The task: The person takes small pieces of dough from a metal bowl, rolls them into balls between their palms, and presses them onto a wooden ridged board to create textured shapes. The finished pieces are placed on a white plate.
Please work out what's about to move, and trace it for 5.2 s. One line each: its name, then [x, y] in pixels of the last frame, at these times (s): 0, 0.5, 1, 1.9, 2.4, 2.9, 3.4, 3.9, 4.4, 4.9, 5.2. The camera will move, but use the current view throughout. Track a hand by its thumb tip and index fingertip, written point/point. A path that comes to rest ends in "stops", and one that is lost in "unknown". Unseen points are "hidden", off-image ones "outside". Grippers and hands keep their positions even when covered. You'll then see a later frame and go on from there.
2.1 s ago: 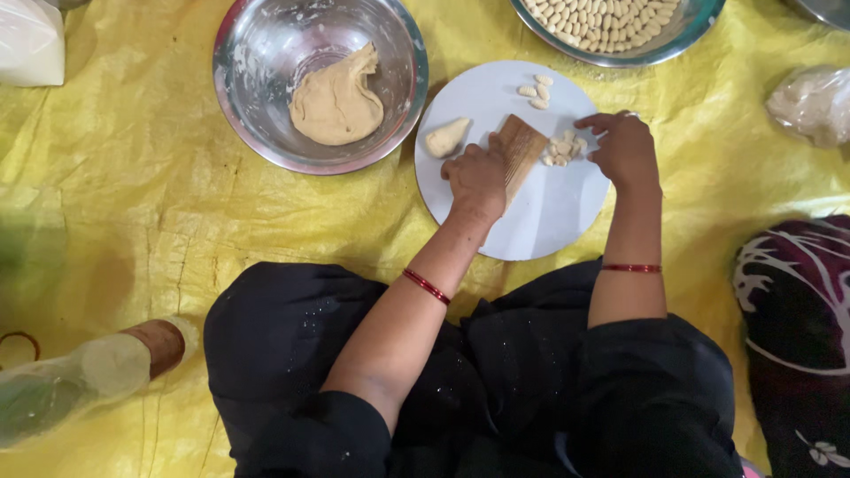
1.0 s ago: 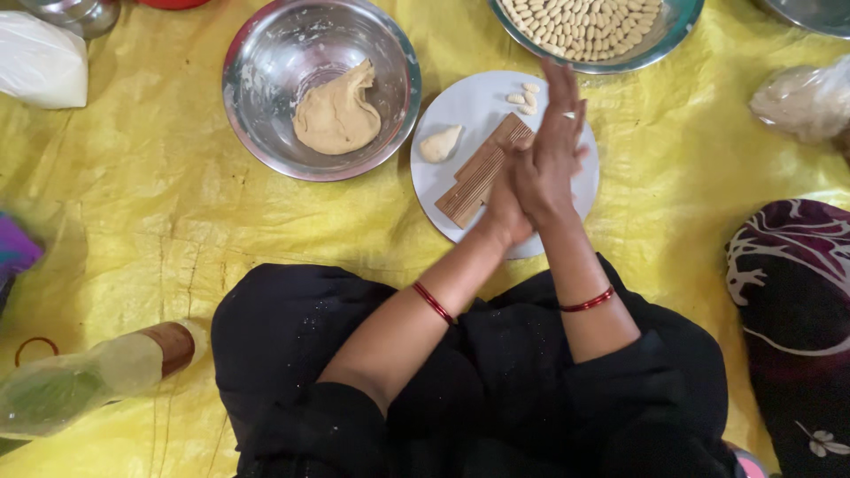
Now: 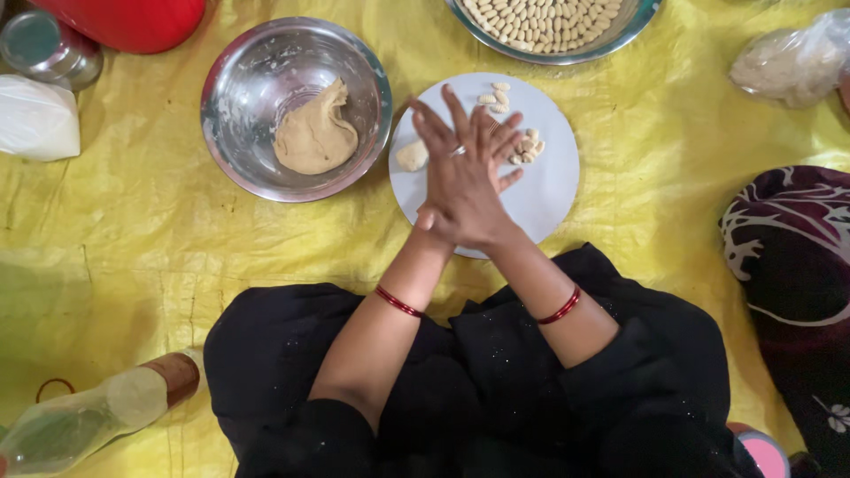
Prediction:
small dough piece: hidden hidden hidden hidden hidden [436, 181] [428, 184] hidden hidden hidden [454, 155]
left hand: [448, 132]/[496, 105] [432, 120]/[494, 92] [414, 125]/[472, 92] [434, 122]/[507, 113] [429, 126]/[467, 139] [409, 113]/[470, 102] [416, 111]/[473, 104] [445, 115]/[466, 116] [481, 192]/[468, 149] [478, 200]/[461, 147] [474, 196]/[457, 144]
right hand: [419, 184]/[421, 109] [430, 175]/[442, 98] [432, 170]/[453, 96] [413, 190]/[421, 101] [425, 178]/[414, 118] [510, 163]/[516, 112] [515, 170]/[523, 154] [465, 168]/[471, 158] [487, 154]/[490, 149] [478, 159]/[484, 152] [474, 156]/[486, 133]

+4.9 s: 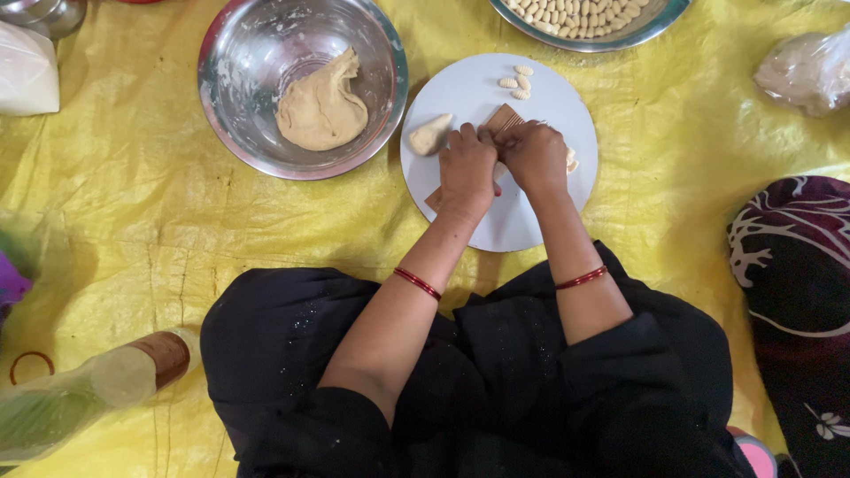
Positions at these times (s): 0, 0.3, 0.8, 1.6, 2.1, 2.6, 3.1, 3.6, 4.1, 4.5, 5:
small dough piece: hidden [497, 140] [535, 102] stops
small dough piece: hidden hidden hidden hidden [490, 151] hidden hidden hidden hidden [469, 155] [538, 119]
left hand: [494, 189]/[482, 133] [491, 184]/[477, 129] [489, 189]/[477, 131] [486, 162]/[480, 142] [480, 99]/[511, 91] [505, 118]/[551, 100] [500, 117]/[531, 92] [486, 94]/[542, 68] [471, 90]/[500, 138] [419, 77]/[499, 55] [513, 163]/[495, 129]
right hand: [497, 147]/[504, 140] [493, 143]/[509, 120] [512, 131]/[531, 110] [554, 152]/[561, 143] [505, 129]/[512, 117] [502, 135]/[517, 49] [464, 177]/[469, 79] [432, 190]/[441, 96] [427, 195]/[432, 102] [497, 149]/[487, 114] [528, 124]/[541, 116]

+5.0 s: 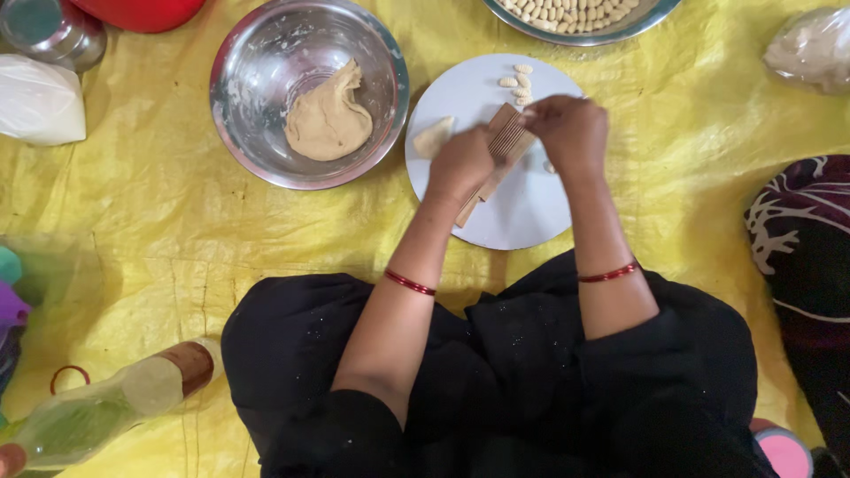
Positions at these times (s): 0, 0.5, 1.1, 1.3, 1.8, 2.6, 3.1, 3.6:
small dough piece: [529, 114] [490, 137] [503, 127] [506, 129] [516, 118] [530, 90] stops
left hand: [507, 160]/[487, 127] [477, 162]/[461, 127] [481, 191]/[459, 128] [479, 188]/[458, 128] [482, 192]/[459, 128] [482, 166]/[469, 131] [491, 129]/[487, 120] [481, 125]/[487, 118]
right hand: [519, 119]/[532, 111] [490, 146]/[508, 127] [502, 133]/[523, 116] [523, 112]/[542, 101] [512, 123]/[523, 116] [550, 156]/[562, 140] [573, 154]/[556, 146] [576, 173]/[578, 149]

